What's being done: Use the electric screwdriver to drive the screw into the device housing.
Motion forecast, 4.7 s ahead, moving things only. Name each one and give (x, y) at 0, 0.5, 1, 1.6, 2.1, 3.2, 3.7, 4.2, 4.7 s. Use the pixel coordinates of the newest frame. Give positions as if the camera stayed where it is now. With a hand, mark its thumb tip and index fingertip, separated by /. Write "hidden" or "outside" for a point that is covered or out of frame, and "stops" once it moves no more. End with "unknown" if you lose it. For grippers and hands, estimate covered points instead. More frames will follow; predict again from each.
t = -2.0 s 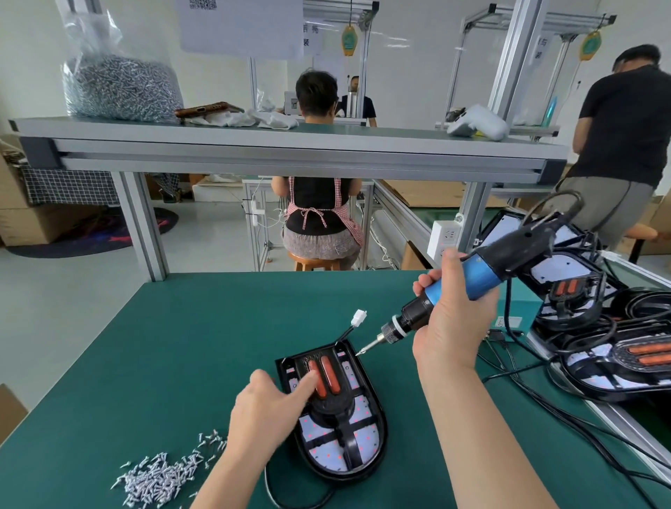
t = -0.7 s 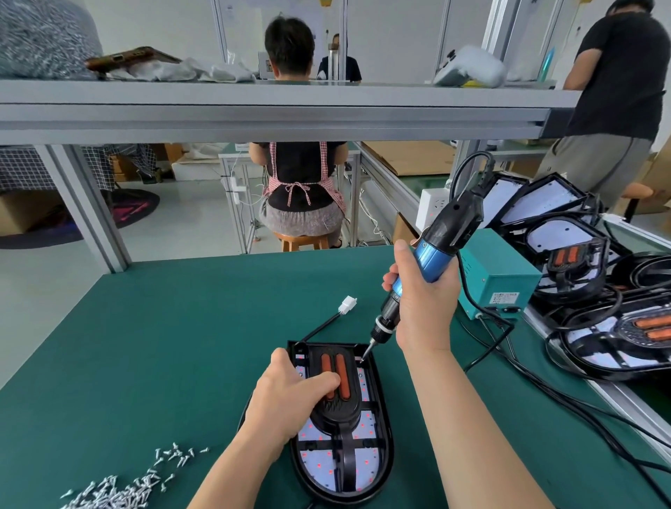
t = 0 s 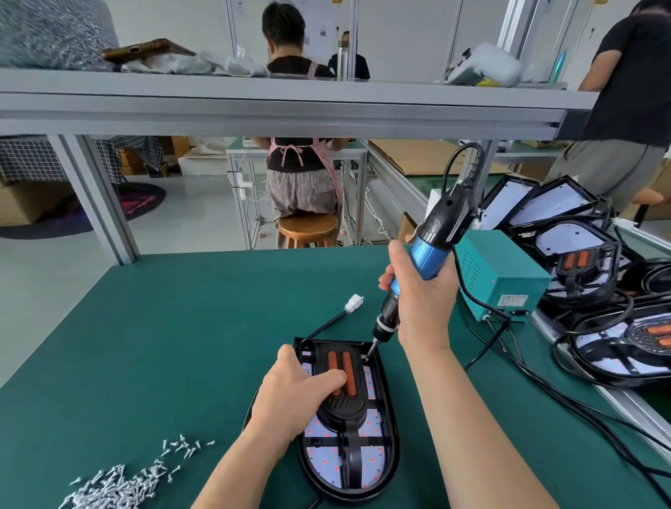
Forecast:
blue and black electric screwdriver: (426, 258) (415, 253) (399, 252) (460, 235) (486, 346) (476, 370) (472, 367) (464, 367) (471, 374)
left hand: (346, 373)/(312, 368) (343, 365)/(308, 366) (346, 373)/(311, 370) (344, 372)/(310, 367) (278, 367)/(268, 347) (325, 410)/(335, 407) (316, 418)/(322, 413) (313, 419)/(319, 413) (326, 420)/(339, 421)
right hand: (394, 242)/(408, 244) (384, 247)/(397, 246) (367, 252)/(378, 249) (418, 219)/(433, 218) (462, 309)/(470, 319) (467, 328)/(465, 333) (470, 328)/(468, 330) (456, 327)/(457, 335) (456, 333)/(463, 348)

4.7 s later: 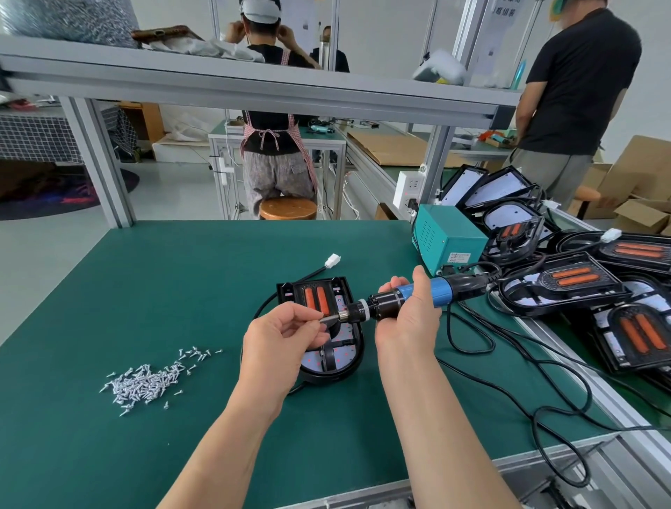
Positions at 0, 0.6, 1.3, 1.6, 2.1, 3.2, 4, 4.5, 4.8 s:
blue and black electric screwdriver: (419, 295) (421, 297) (433, 233) (414, 241) (407, 247) (413, 254) (402, 298) (392, 298) (393, 300)
small silver screw: (320, 322) (325, 321) (358, 328) (358, 328) (355, 334) hidden hidden hidden hidden
left hand: (312, 325)/(323, 317) (317, 325)/(324, 316) (332, 317)/(296, 312) (331, 317)/(298, 309) (331, 319)/(300, 310) (333, 319)/(304, 309) (332, 315)/(302, 309) (219, 345)/(222, 338) (218, 339)/(217, 342)
right hand: (410, 265)/(415, 278) (411, 268)/(415, 279) (408, 218)/(420, 224) (387, 230)/(402, 232) (382, 237)/(394, 236) (385, 249)/(395, 232) (404, 268)/(397, 276) (395, 269)/(389, 276) (395, 271)/(387, 279)

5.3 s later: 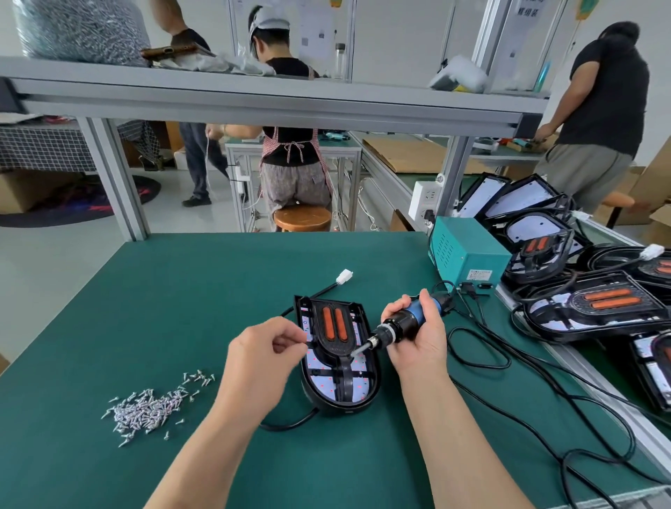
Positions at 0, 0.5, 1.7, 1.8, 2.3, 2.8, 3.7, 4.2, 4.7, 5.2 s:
blue and black electric screwdriver: (411, 317) (409, 302) (402, 313) (403, 313) (403, 304) (408, 279) (379, 225) (372, 225) (357, 221) (356, 221)
small silver screw: hidden (332, 330) (329, 331) (330, 330) (324, 330) (328, 309) (314, 305) stops
left hand: (301, 347)/(308, 345) (329, 337)/(333, 328) (321, 335)/(331, 331) (322, 333)/(334, 326) (284, 302)/(279, 294) (316, 316)/(312, 307) (340, 330)/(323, 308) (342, 324)/(317, 304) stops
right hand: (414, 286)/(408, 295) (407, 274)/(407, 284) (392, 288)/(392, 300) (392, 286)/(392, 299) (394, 279)/(397, 288) (401, 252)/(406, 262) (359, 213)/(371, 215) (350, 213)/(363, 216) (331, 210)/(348, 206) (332, 217)/(347, 207)

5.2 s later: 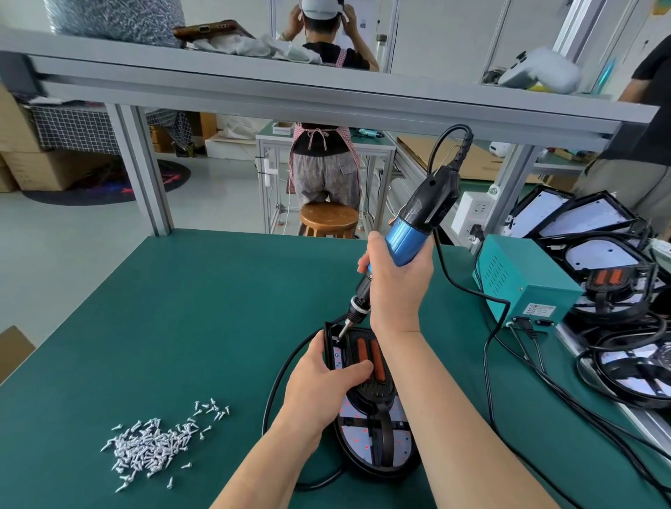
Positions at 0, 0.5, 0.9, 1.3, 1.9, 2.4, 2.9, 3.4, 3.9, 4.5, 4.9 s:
blue and black electric screwdriver: (403, 242) (396, 242) (407, 249) (471, 272) (466, 351) (464, 350) (456, 352) (467, 342) (460, 340) (451, 343) (450, 344)
left hand: (377, 363)/(344, 332) (371, 367)/(356, 329) (373, 364)/(349, 333) (371, 367)/(354, 341) (364, 350)/(331, 334) (238, 396)/(225, 401) (257, 375)/(264, 381) (387, 385)/(407, 386) (380, 393)/(396, 396) (367, 408)/(390, 407) (364, 423)/(396, 397)
right hand: (374, 235)/(393, 224) (366, 234)/(383, 232) (376, 244)/(391, 238) (446, 249)/(461, 252) (459, 319)/(453, 328) (461, 316)/(457, 326) (452, 318)/(448, 327) (476, 308)/(462, 316) (471, 308)/(460, 317) (456, 309)/(450, 323) (449, 313)/(443, 326)

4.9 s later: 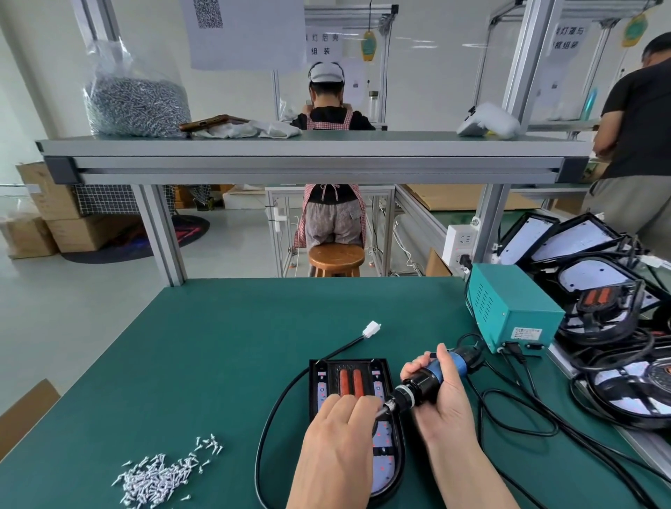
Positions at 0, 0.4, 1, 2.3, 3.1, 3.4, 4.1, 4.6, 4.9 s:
blue and black electric screwdriver: (435, 372) (436, 371) (436, 370) (394, 329) (370, 334) (374, 335) (368, 331) (354, 342) (392, 312)
small silver screw: hidden hidden (366, 425) (339, 449) hidden hidden hidden hidden hidden
left hand: (350, 452)/(375, 423) (350, 451)/(372, 422) (347, 365)/(315, 354) (361, 385)/(340, 378) (351, 391)/(340, 387) (356, 387)/(339, 387) (349, 382)/(340, 378) (347, 384)/(339, 380) (358, 382)/(341, 377)
right hand: (432, 340)/(427, 354) (434, 339)/(427, 353) (438, 334)/(429, 345) (363, 318)/(379, 311) (338, 330)/(353, 318) (343, 329)/(358, 313) (340, 332)/(356, 321) (323, 335)/(336, 310) (357, 300)/(373, 279)

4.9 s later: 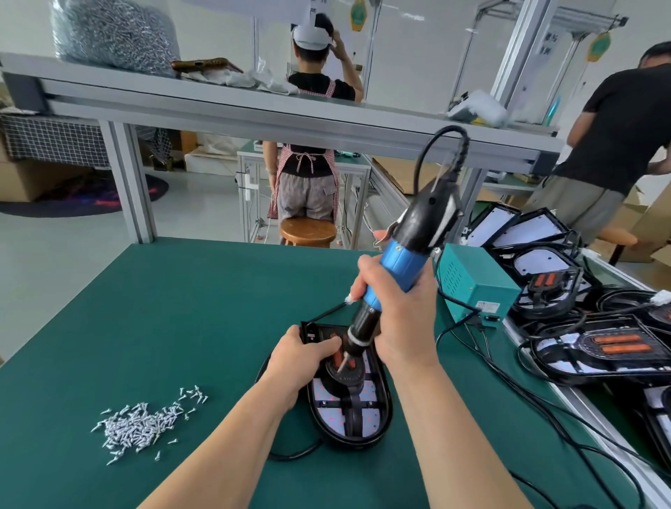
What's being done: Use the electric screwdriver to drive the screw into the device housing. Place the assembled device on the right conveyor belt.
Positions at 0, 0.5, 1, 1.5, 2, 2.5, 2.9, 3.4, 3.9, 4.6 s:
blue and black electric screwdriver: (398, 268) (427, 307) (422, 327) (430, 330) (440, 338) stops
black device housing with orange strips and cable: (347, 383) (344, 386) (342, 386) (343, 385) (342, 385) (344, 379) (347, 366) (338, 372) (326, 376) (325, 373)
left hand: (341, 342)/(324, 337) (339, 341)/(324, 338) (337, 340)/(323, 335) (339, 340)/(324, 336) (340, 342)/(323, 339) (309, 320)/(303, 333) (277, 359)/(280, 340) (312, 337)/(317, 346) (306, 350)/(301, 343) (307, 348)/(306, 339)
right hand: (360, 259)/(375, 241) (413, 285)/(418, 295) (405, 337)/(420, 322) (417, 331)/(432, 325) (364, 320)/(378, 308) (363, 345)/(364, 330) (369, 337)/(373, 324) (361, 335)/(359, 321) (364, 330)/(343, 300) (337, 312)/(332, 302)

